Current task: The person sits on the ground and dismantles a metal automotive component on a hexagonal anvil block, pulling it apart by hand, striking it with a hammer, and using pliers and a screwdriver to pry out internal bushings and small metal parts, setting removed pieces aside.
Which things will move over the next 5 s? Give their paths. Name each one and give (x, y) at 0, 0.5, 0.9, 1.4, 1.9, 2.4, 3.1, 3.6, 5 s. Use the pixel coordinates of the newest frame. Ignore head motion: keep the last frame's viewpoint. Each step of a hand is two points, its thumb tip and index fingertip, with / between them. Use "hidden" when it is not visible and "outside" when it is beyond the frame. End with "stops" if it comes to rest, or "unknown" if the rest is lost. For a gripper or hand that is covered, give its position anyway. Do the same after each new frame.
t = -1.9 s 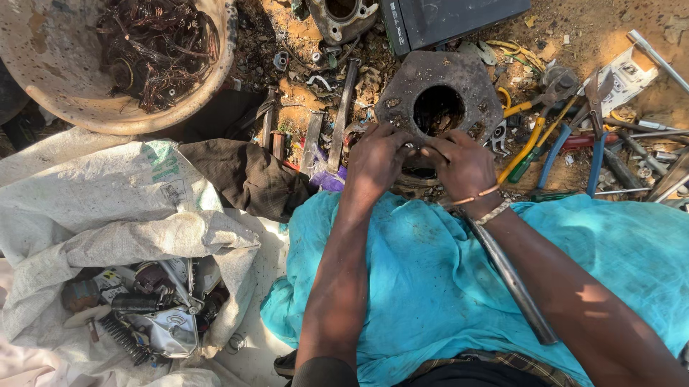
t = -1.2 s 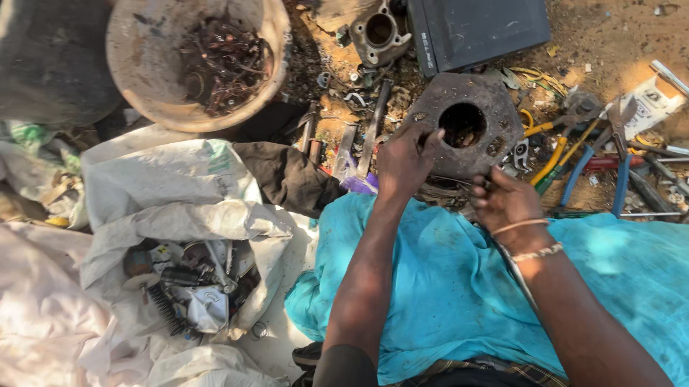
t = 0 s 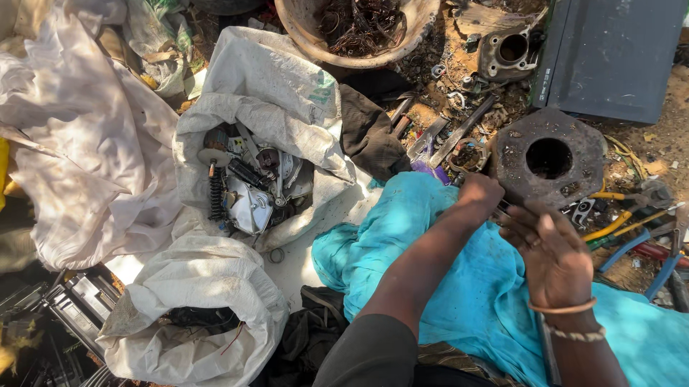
bent silver metal bracket: hidden (544, 203) (601, 265) (620, 273) (593, 277) (552, 271) (515, 197) (519, 188) (525, 198)
yellow screwdriver with green handle: (637, 226) (637, 226) (637, 226) (637, 226) (637, 226) (637, 226) (637, 229) (607, 256) (587, 268)
left hand: (489, 196)/(488, 195) (533, 199)/(538, 190) (566, 245)/(582, 232) (584, 263)/(595, 252) (588, 274)/(583, 275) (577, 252)/(580, 252) (506, 165)/(529, 188) (512, 160)/(538, 179) (535, 170)/(541, 196)
right hand: (550, 220)/(535, 201) (618, 297)/(609, 276) (618, 288)/(623, 254) (599, 285)/(611, 256) (575, 287)/(603, 264) (552, 280)/(554, 262) (588, 235)/(614, 234) (610, 279)/(613, 267) (608, 289)/(607, 278)

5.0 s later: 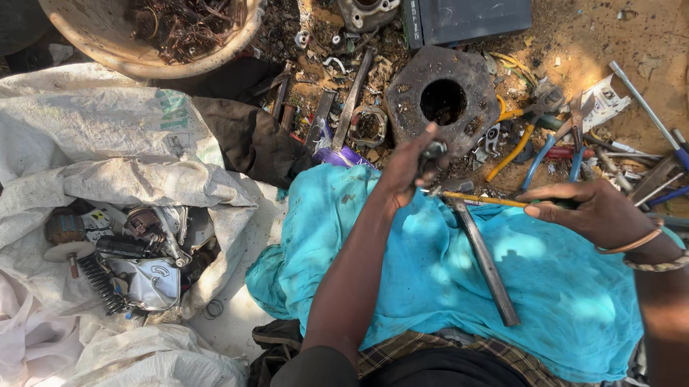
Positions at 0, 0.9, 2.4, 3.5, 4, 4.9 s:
bent silver metal bracket: (431, 157) (238, 183) hidden hidden hidden hidden
yellow screwdriver with green handle: (508, 202) (482, 197) (604, 118) (614, 107) stops
left hand: (430, 126)/(445, 149) (262, 168)/(250, 161) (344, 275)/(307, 251) (365, 149)/(360, 136) outside/(360, 2) (351, 16)/outside
right hand: (531, 217)/(528, 203) (510, 215)/(500, 212) (606, 128)/(586, 134) (620, 115)/(605, 119) (597, 113)/(587, 117) (592, 114)/(583, 121)

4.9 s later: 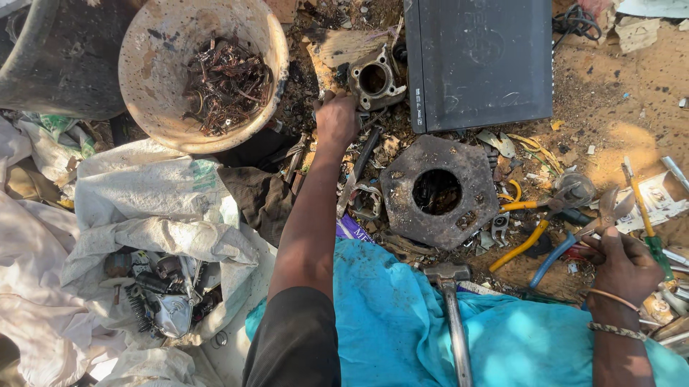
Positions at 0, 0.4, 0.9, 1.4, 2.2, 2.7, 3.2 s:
dark brown rag: (257, 200) (257, 200) (257, 200) (257, 200) (257, 200) (275, 206) (278, 177)
small dark metal fragment with bushing: hidden (361, 117) (379, 125) (401, 120) (388, 119) (392, 123) (398, 129)
left hand: (352, 108)/(355, 92) (356, 120)/(350, 105) (380, 147)/(379, 130) (343, 142)/(330, 118) (303, 122)/(286, 109) (240, 163)/(215, 159) (263, 149)/(265, 145)
right hand: (611, 228)/(602, 233) (609, 231)/(598, 231) (609, 229)/(598, 232) (610, 236)/(598, 237) (387, 115)/(386, 114) (400, 124)/(396, 117) (405, 137)/(415, 133)

